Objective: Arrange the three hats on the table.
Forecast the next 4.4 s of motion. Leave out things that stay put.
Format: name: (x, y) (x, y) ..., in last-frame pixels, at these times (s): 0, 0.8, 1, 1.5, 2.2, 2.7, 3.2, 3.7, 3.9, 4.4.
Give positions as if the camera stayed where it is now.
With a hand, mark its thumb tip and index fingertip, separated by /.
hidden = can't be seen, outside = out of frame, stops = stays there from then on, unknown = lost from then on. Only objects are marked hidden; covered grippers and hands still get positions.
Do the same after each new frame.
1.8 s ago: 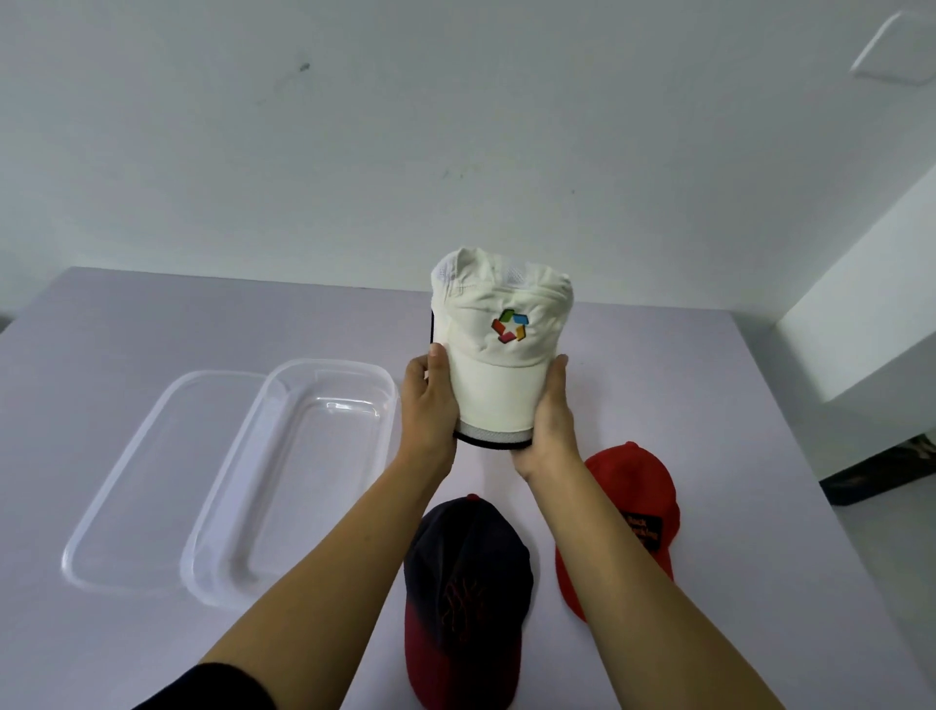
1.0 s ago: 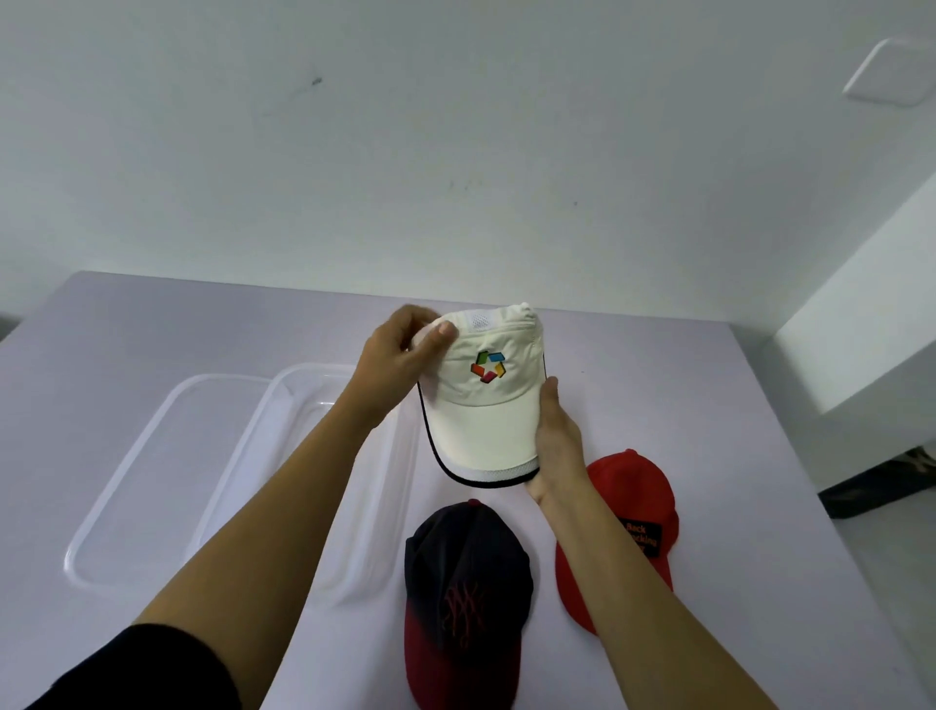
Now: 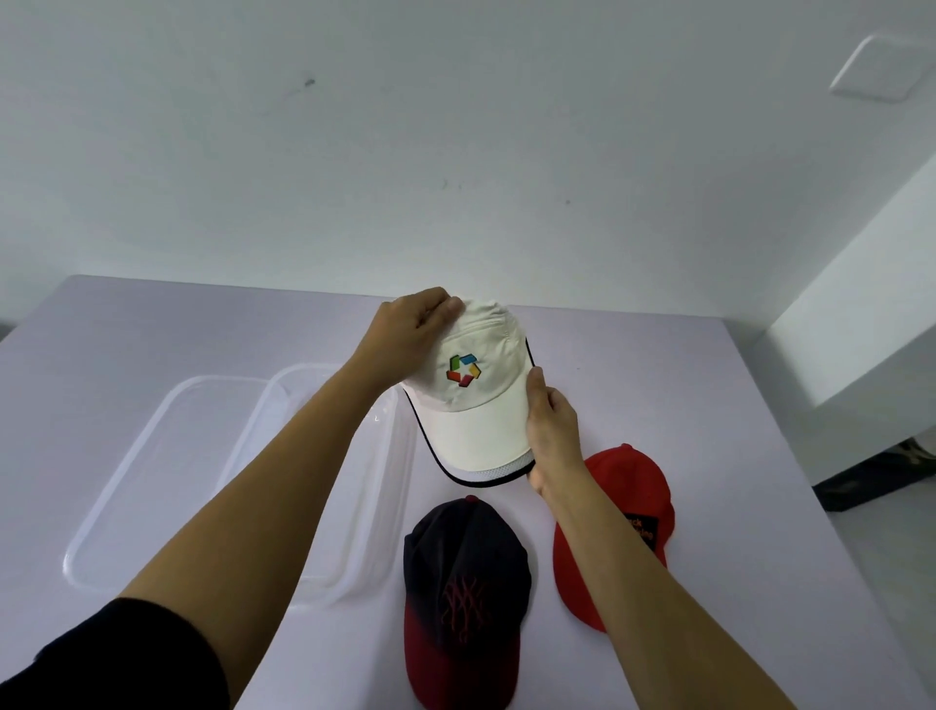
white cap with colorful logo: (471, 394) (464, 399) (482, 386) (471, 404) (471, 426) stops
left hand: (454, 297)/(443, 330) (493, 257)/(472, 276) (422, 266)/(421, 290) (441, 421)/(439, 405) (424, 388)/(420, 373) (437, 375)/(438, 386) (469, 353)/(466, 340) (607, 468)/(598, 465) (599, 466)/(598, 478) (599, 465)/(611, 476)
right hand: (535, 368)/(517, 395) (523, 382)/(501, 402) (544, 385)/(515, 391) (512, 406)/(495, 418) (525, 399)/(527, 386) (511, 385)/(513, 393) (569, 369)/(560, 367) (668, 484)/(664, 493) (662, 483)/(662, 499) (642, 466)/(637, 492)

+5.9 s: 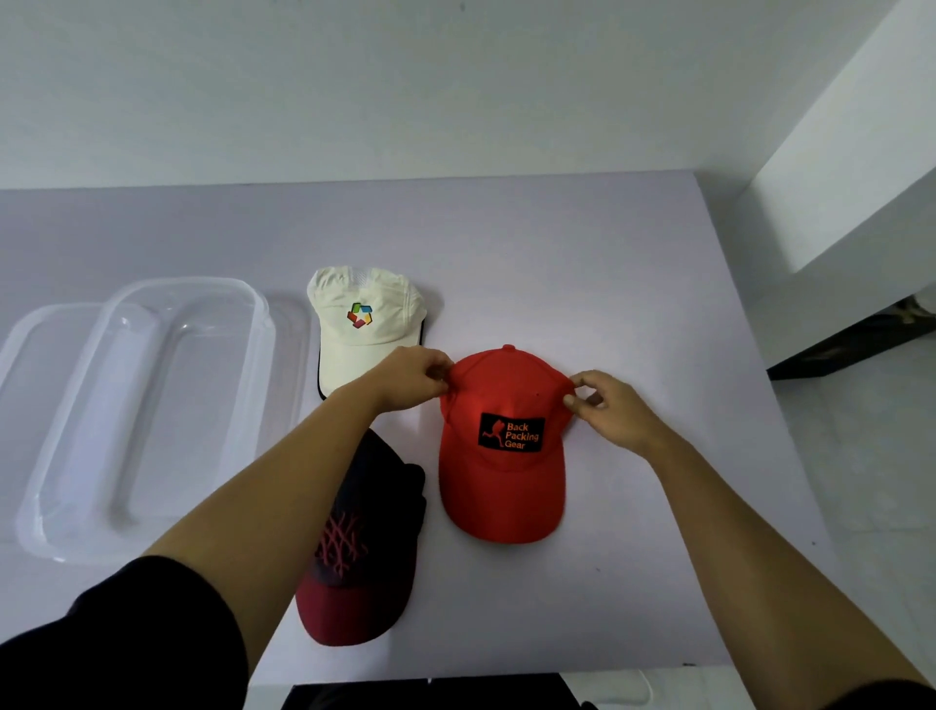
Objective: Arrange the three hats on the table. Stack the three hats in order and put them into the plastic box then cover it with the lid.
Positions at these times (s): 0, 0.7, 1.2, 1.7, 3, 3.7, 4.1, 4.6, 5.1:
navy cap with maroon brim: (363, 539) (363, 539) (355, 526) (355, 534) (344, 539) (73, 426) (148, 450) (158, 446) (155, 430)
left hand: (445, 386)/(458, 376) (358, 360)/(371, 338) (304, 458)/(313, 461) (298, 456)/(301, 474) (264, 425)/(268, 463) outside (74, 366)/(63, 399) (71, 376)/(70, 394) (266, 323)/(288, 314)
right hand: (564, 397)/(558, 391) (515, 381)/(518, 345) (370, 489)/(388, 465) (373, 488)/(377, 491) (378, 459)/(394, 499) (70, 397)/(121, 385) (146, 416)/(200, 391) (188, 414)/(207, 377) (359, 368)/(376, 322)

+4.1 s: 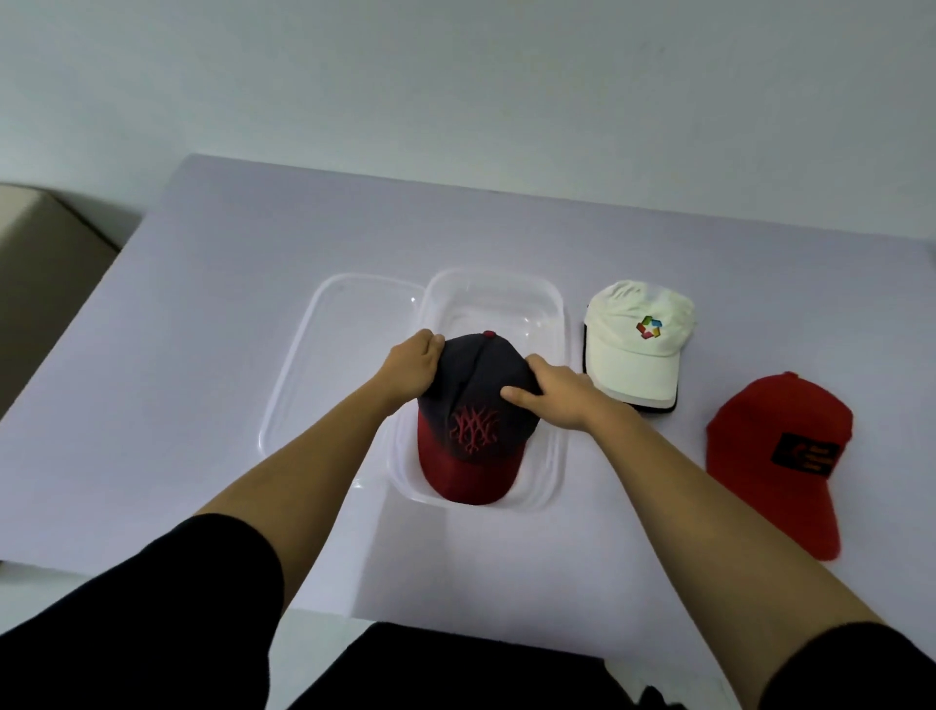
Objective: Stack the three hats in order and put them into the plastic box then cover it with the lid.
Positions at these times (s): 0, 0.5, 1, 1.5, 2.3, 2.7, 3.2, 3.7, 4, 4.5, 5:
red cap with black patch: (782, 458) (782, 458) (782, 458) (787, 465) (784, 400) (562, 266) (479, 201) (501, 316) (502, 328) (507, 334) (507, 337)
left hand: (440, 334)/(432, 361) (429, 343)/(429, 358) (653, 326)/(651, 320) (837, 416)/(768, 385) (864, 353)/(806, 364) (587, 201)/(563, 225) (475, 160)/(478, 181) (502, 294)/(490, 312) (492, 326)/(487, 347) (492, 324)/(482, 325) (479, 323)/(481, 317)
right hand: (501, 388)/(521, 374) (522, 393)/(525, 363) (718, 379)/(728, 341) (804, 513)/(857, 454) (777, 474)/(840, 404) (544, 374)/(631, 298) (466, 410)/(525, 335) (468, 430)/(523, 350) (469, 433)/(520, 346) (479, 410)/(535, 332) (481, 415)/(537, 331)

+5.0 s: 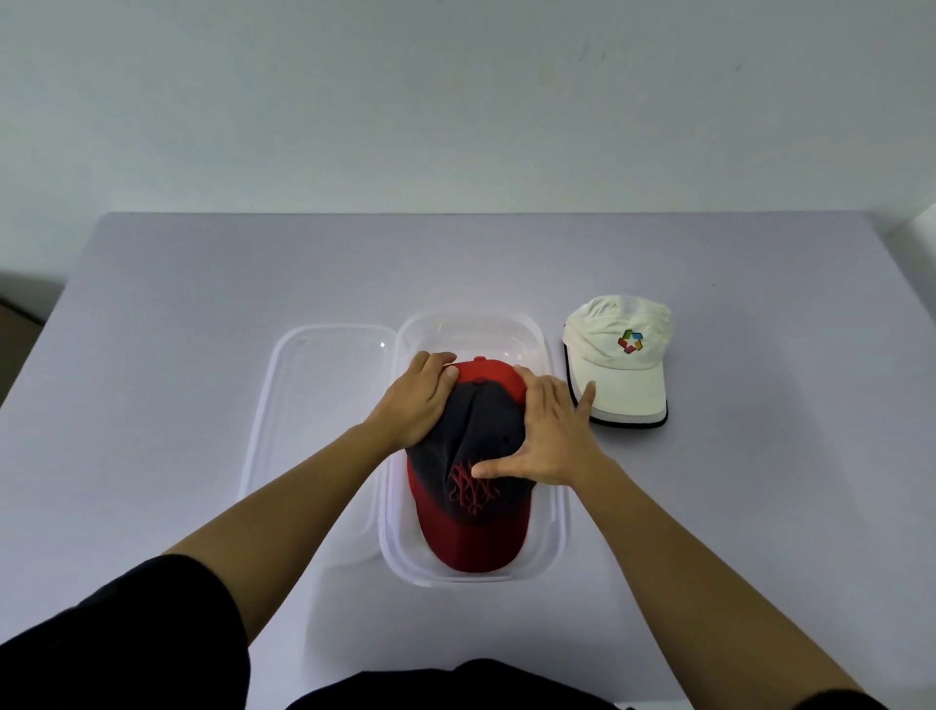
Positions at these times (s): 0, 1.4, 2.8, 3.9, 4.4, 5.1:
white cap with colorful logo: (619, 360) (635, 373) (479, 279) (486, 358) (496, 360) (470, 349)
red cap with black patch: (486, 375) (536, 392) (467, 384) (467, 400) (467, 382) (471, 383)
navy cap with maroon brim: (468, 473) (500, 496) (469, 478) (469, 484) (472, 475) (476, 477)
left hand: (454, 367)/(455, 357) (658, 343)/(639, 347) (471, 246)/(445, 263) (496, 340)/(483, 346) (480, 363)/(468, 353) (446, 328)/(442, 327)
right hand: (472, 468)/(516, 365) (620, 446)/(669, 383) (488, 489)/(521, 378) (488, 500)/(525, 408) (494, 479)/(519, 376) (502, 340)/(506, 333)

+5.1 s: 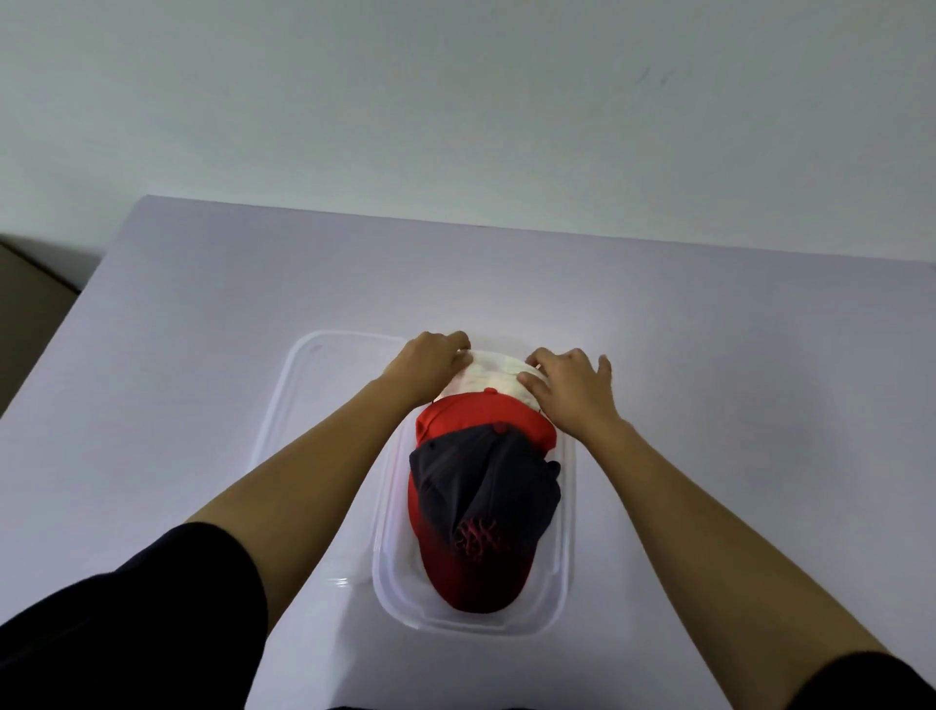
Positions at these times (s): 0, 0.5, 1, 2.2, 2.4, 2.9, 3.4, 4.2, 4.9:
clear plastic lid: (325, 432) (325, 432) (325, 432) (302, 461) (263, 419) (452, 525) (473, 512) (474, 494) (471, 492)
left hand: (465, 352)/(462, 348) (443, 402)/(435, 404) (434, 449)/(438, 430) (260, 438)/(227, 424) (222, 387)/(186, 354) (376, 447)/(369, 439) (419, 448)/(396, 403) stops
right hand: (523, 371)/(528, 363) (527, 417)/(533, 408) (540, 480)/(535, 460) (553, 515)/(579, 470) (552, 507)/(576, 471) (553, 438)/(593, 395) (547, 457)/(573, 423) (546, 456)/(574, 427) (538, 455)/(568, 440)

